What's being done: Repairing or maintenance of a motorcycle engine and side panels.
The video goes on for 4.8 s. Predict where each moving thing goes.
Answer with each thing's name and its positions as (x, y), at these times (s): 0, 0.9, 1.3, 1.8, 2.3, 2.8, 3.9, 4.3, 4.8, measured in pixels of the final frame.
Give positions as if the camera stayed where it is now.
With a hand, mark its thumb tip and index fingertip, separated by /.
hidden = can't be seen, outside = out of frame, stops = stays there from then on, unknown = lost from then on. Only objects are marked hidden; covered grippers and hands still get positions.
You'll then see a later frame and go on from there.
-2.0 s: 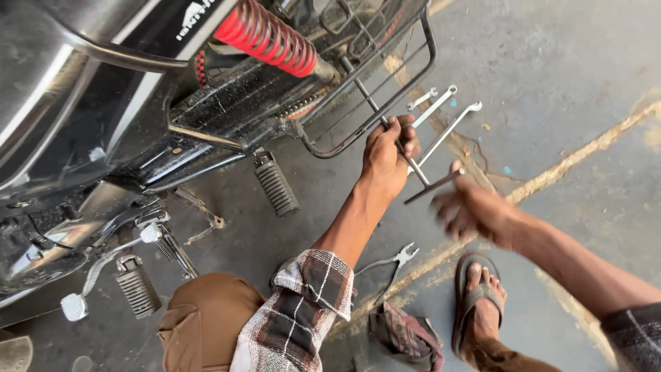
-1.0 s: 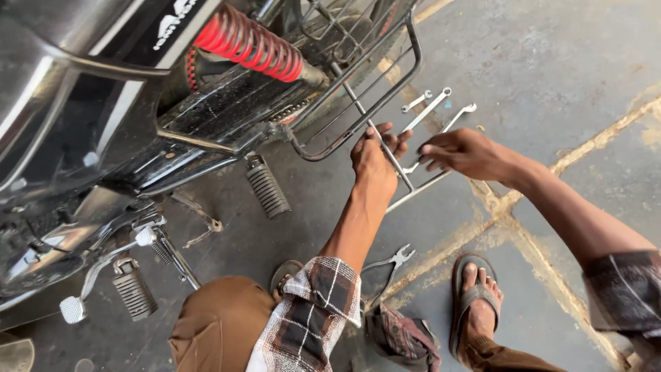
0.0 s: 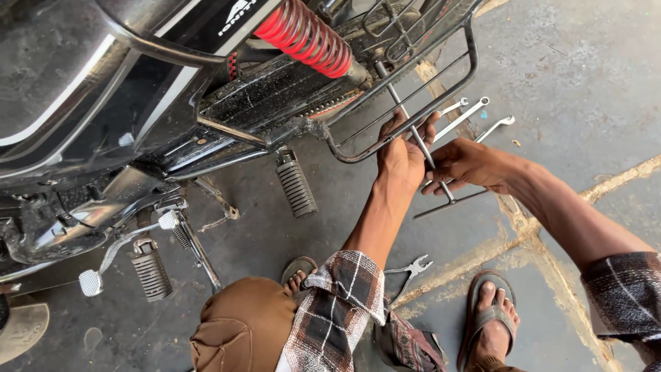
T-handle socket wrench: (420, 143) (414, 153) (403, 155) (398, 173) (397, 291) (385, 348) stops
black chain cover: (271, 91) (271, 91) (271, 91) (271, 91) (271, 91) (271, 91) (318, 109) (304, 99) (304, 88)
left hand: (407, 113)/(412, 113) (396, 115)/(403, 116) (394, 120)/(403, 121) (400, 142)/(404, 144) (422, 277)/(417, 279) (392, 283)/(394, 269) (286, 121)/(274, 80) (288, 115)/(280, 97) (287, 115)/(285, 101)
right hand: (429, 176)/(421, 174) (423, 181)/(422, 177) (401, 89)/(405, 85) (391, 89)/(401, 92) (415, 208)/(414, 203) (429, 164)/(427, 165) (475, 48)/(429, 58) (487, 56)/(452, 45) (511, 46)/(459, 27)

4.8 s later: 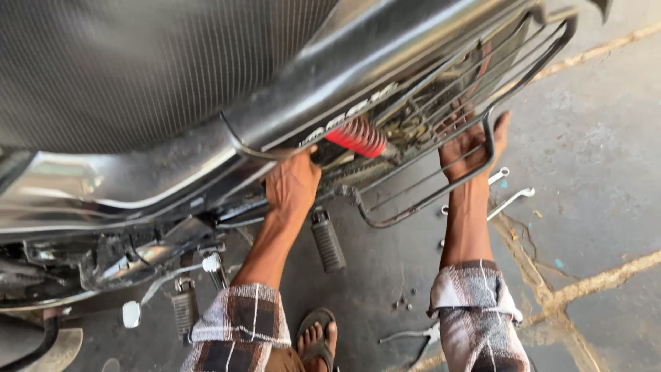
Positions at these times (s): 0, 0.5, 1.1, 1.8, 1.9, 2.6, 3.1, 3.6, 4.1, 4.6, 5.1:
black chain cover: (336, 155) (338, 157) hidden hidden hidden hidden (327, 168) (314, 178) (315, 178) (328, 171) (317, 163)
left hand: (312, 159)/(311, 147) (310, 157)/(308, 158) (312, 159)/(300, 161) (296, 161)/(290, 161) (297, 166)/(289, 164) (289, 177)/(285, 177) (266, 214)/(256, 207) (204, 238)/(200, 233) (216, 231)/(199, 234) (227, 210)/(209, 223) (229, 210)/(206, 223)
right hand: (513, 112)/(466, 93) (505, 105)/(463, 94) (464, 143)/(458, 142) (397, 144)/(414, 121) (402, 144)/(414, 121) (427, 123)/(422, 99) (437, 100)/(433, 74) (442, 82)/(439, 54) (441, 103)/(440, 73) (467, 98)/(468, 73) (442, 118)/(437, 103)

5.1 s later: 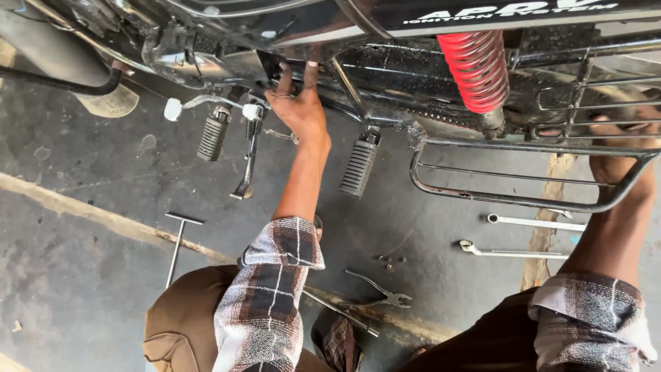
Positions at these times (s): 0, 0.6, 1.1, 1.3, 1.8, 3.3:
black chain cover: (423, 77) (417, 85) (415, 82) (419, 78) (425, 71) (564, 102)
left hand: (316, 65)/(289, 64) (289, 74)/(275, 63) (298, 81)/(274, 51) (301, 77)/(286, 37) (309, 85)/(287, 39) (360, 120)/(344, 95)
right hand: (586, 124)/(598, 103) (643, 96)/(636, 83) outside outside/(660, 85) outside outside

